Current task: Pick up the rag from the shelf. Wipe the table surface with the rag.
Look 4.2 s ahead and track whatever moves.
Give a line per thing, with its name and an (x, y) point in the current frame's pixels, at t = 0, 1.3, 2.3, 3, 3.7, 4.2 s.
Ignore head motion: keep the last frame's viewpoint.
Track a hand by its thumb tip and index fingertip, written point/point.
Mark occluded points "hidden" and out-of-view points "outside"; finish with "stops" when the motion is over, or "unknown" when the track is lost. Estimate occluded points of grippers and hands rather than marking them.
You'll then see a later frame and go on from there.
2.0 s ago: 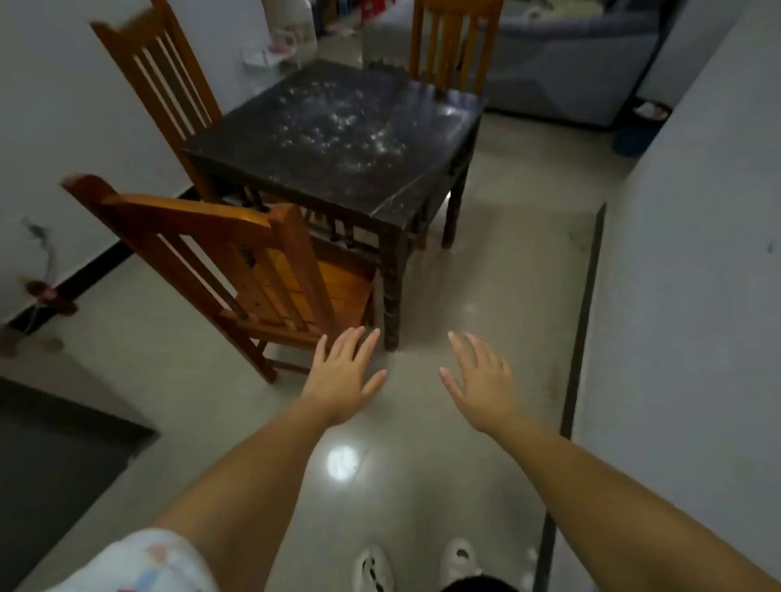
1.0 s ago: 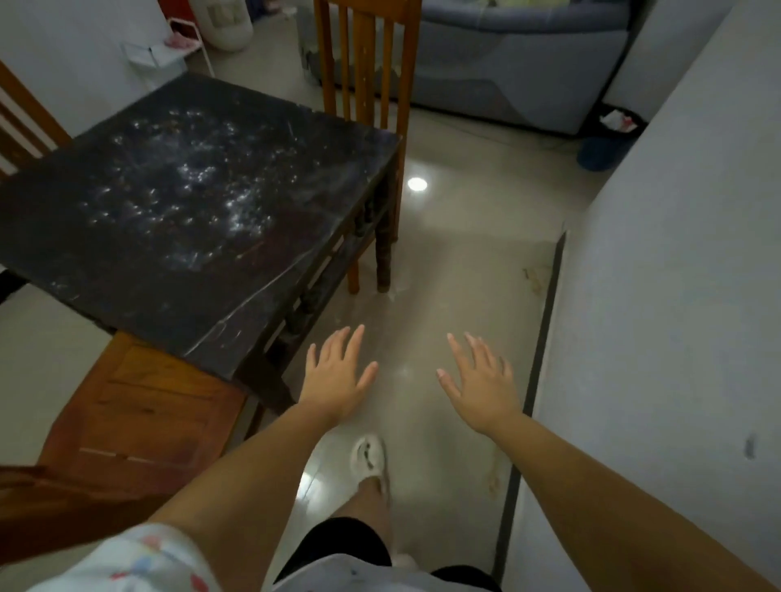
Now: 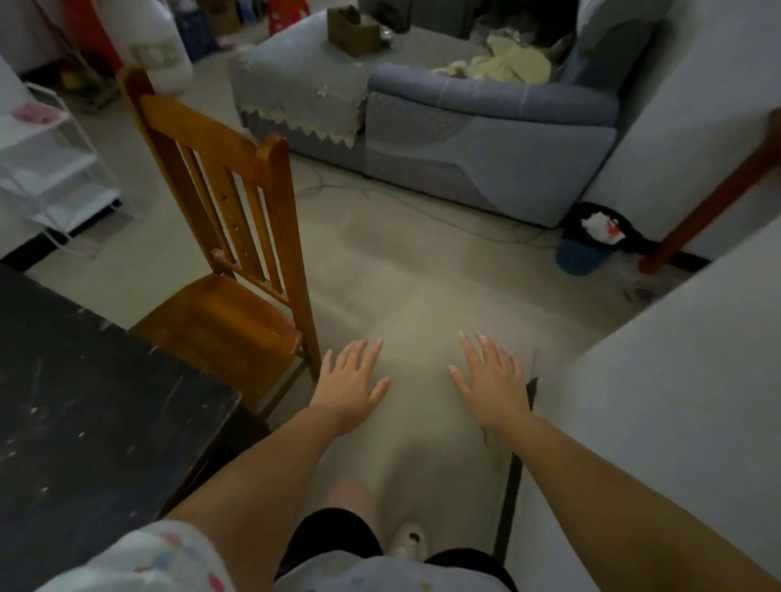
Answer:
pink rag: (38, 114) (38, 114) (38, 114) (38, 114) (8, 103) (7, 88)
left hand: (386, 372)/(378, 333) (250, 123)/(227, 119) (41, 64)/(16, 70) (19, 121)/(7, 128) (7, 112)/outside (26, 76)/(10, 104)
right hand: (453, 364)/(464, 330) (285, 101)/(276, 92) (62, 50)/(47, 47) (26, 117)/(16, 107) (19, 101)/(3, 102) (13, 79)/(8, 98)

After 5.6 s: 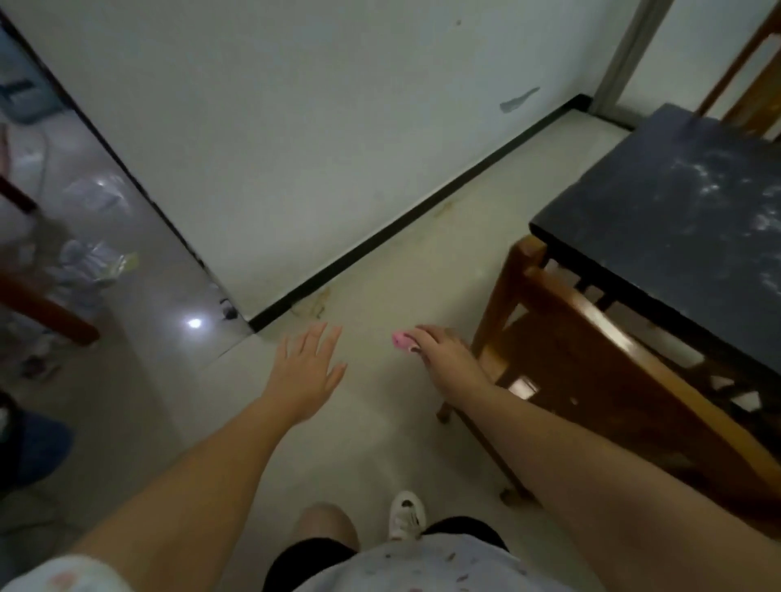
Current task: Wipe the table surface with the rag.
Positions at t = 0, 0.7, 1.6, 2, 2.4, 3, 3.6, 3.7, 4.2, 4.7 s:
pink rag: (405, 342) (464, 181) (677, 207) (720, 273) outside outside outside outside outside (770, 283)
left hand: (344, 362)/(335, 323) (411, 148)/(417, 133) (666, 135)/(693, 144) (734, 218)/(770, 232) outside outside outside outside outside outside
right hand: (423, 352)/(410, 333) (466, 190)/(466, 178) (671, 198)/(692, 195) (710, 257)/(741, 260) outside outside outside outside outside (768, 278)/outside

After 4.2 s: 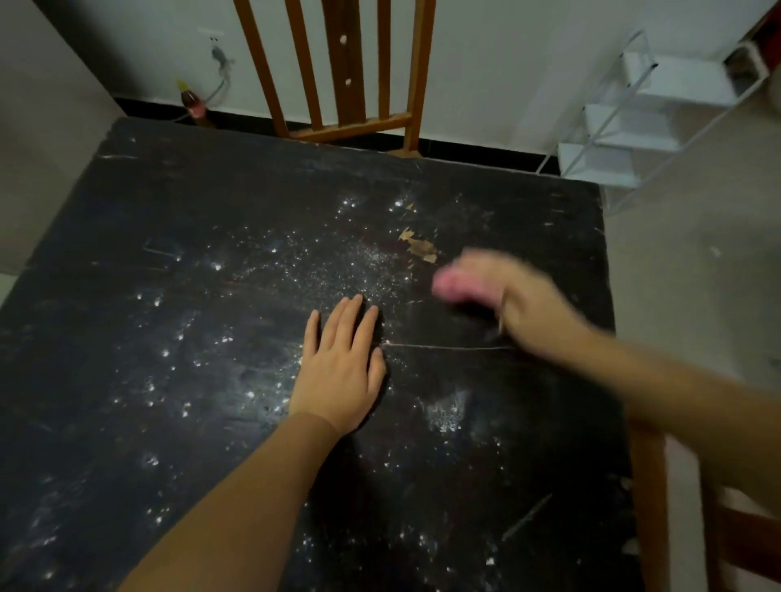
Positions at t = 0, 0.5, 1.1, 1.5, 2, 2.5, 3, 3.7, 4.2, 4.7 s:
pink rag: (464, 286) (411, 361) (325, 294) (342, 141) (208, 272) (192, 356) (174, 217) (126, 250) (138, 122) outside
left hand: (375, 349)/(367, 314) (332, 327)/(329, 285) (239, 303)/(241, 273) (239, 301)/(239, 275) (108, 285)/(123, 260) (109, 294)/(124, 277) (79, 284)/(104, 265) (30, 284)/(15, 252) (11, 279)/outside outside/(11, 308)
right hand: (473, 286)/(438, 284) (427, 371)/(368, 355) (333, 298)/(287, 294) (356, 145)/(341, 119) (209, 267)/(174, 265) (216, 366)/(144, 359) (175, 226)/(151, 208) (135, 254)/(101, 247) (157, 135)/(118, 106) outside

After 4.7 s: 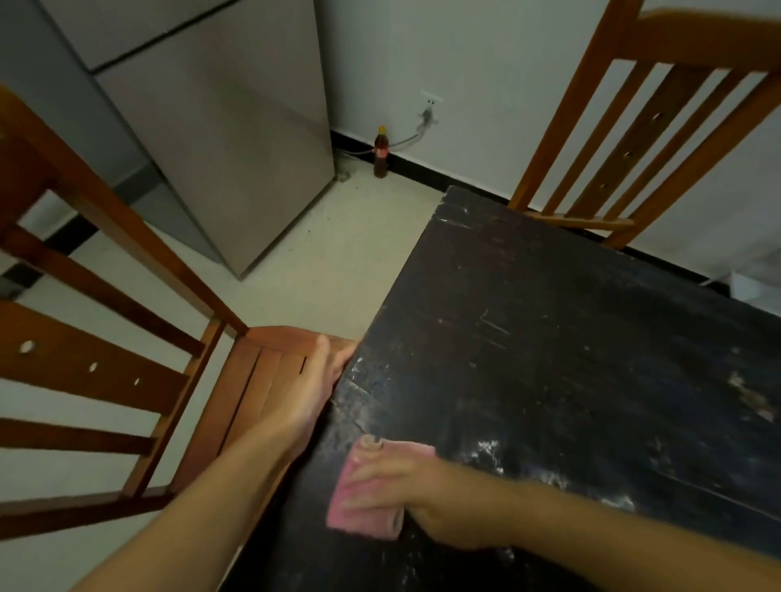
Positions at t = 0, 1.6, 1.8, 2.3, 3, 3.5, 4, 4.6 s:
pink rag: (378, 487) (453, 404) outside (544, 460) outside (666, 420) (730, 429) outside
left hand: (324, 333)/(372, 343) (361, 412)/(348, 371) (368, 419)/(352, 377) (466, 463)/(451, 414) (466, 465)/(452, 416) (469, 465)/(454, 416) (651, 524)/(630, 473) (654, 529)/(633, 469)
right hand: (389, 482)/(336, 481) (454, 410)/(427, 375) outside (539, 472)/(512, 438) outside/(579, 564) (683, 444)/(647, 410) (775, 464)/(740, 408) outside

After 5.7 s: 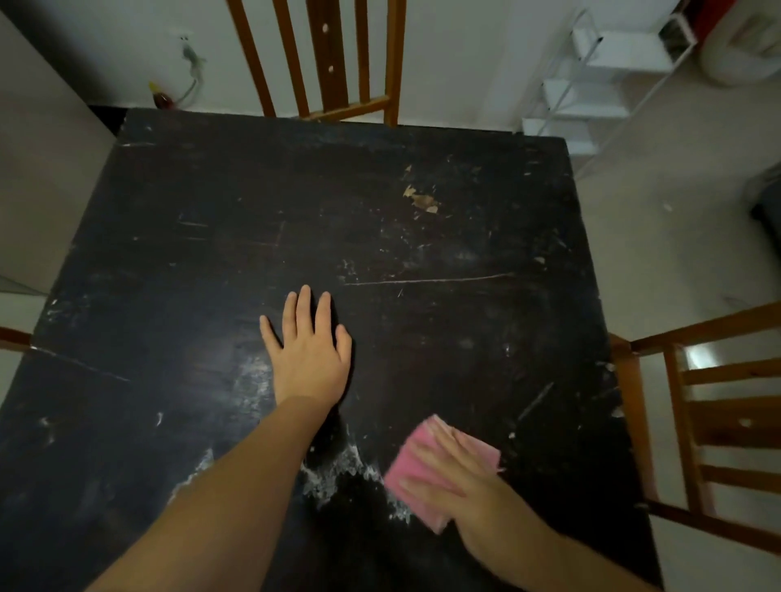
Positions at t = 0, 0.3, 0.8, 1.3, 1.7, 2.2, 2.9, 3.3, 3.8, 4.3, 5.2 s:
pink rag: (437, 471) (522, 259) (531, 328) (524, 497) (569, 491) (583, 502) outside (538, 552) (533, 384) (381, 558) (281, 429)
left hand: (337, 325)/(321, 290) (336, 324)/(321, 291) (336, 325)/(322, 292) (455, 348)/(448, 312) (465, 357)/(461, 321) (409, 514)/(405, 457) outside/(238, 534) outside/(239, 530) outside/(230, 529) outside/(228, 529) outside/(75, 559)
right hand: (435, 396)/(408, 370) (541, 275)/(519, 247) (556, 341)/(530, 312) (507, 502)/(482, 505) (571, 513)/(539, 459) (577, 523)/(577, 464) outside/(445, 591) (534, 582)/(528, 520) (556, 416)/(536, 371) (382, 573)/(358, 537) (284, 441)/(260, 428)

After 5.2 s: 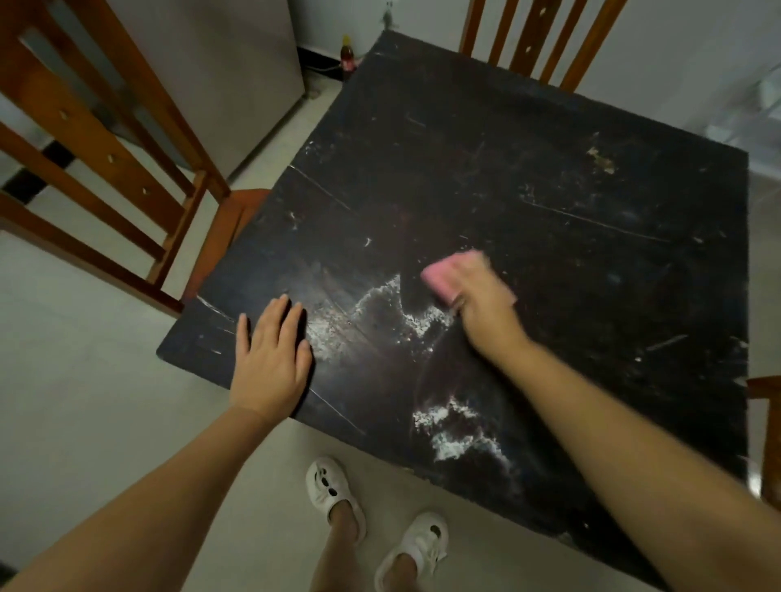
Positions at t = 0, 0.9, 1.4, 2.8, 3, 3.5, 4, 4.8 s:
pink rag: (459, 277) (347, 350) (314, 328) (209, 320) (191, 294) (245, 311) (280, 308) (342, 298)
left hand: (306, 337)/(294, 307) (291, 338)/(285, 310) (259, 321)/(251, 289) (92, 311)/(162, 294) (96, 306)/(173, 297) (160, 307)/(191, 293) (220, 329)/(220, 308) (293, 350)/(281, 321)
right hand: (461, 285)/(440, 274) (361, 346)/(328, 334) (313, 339)/(283, 328) (220, 314)/(181, 314) (207, 296)/(151, 284) (259, 314)/(223, 310) (297, 301)/(263, 288) (358, 311)/(325, 290)

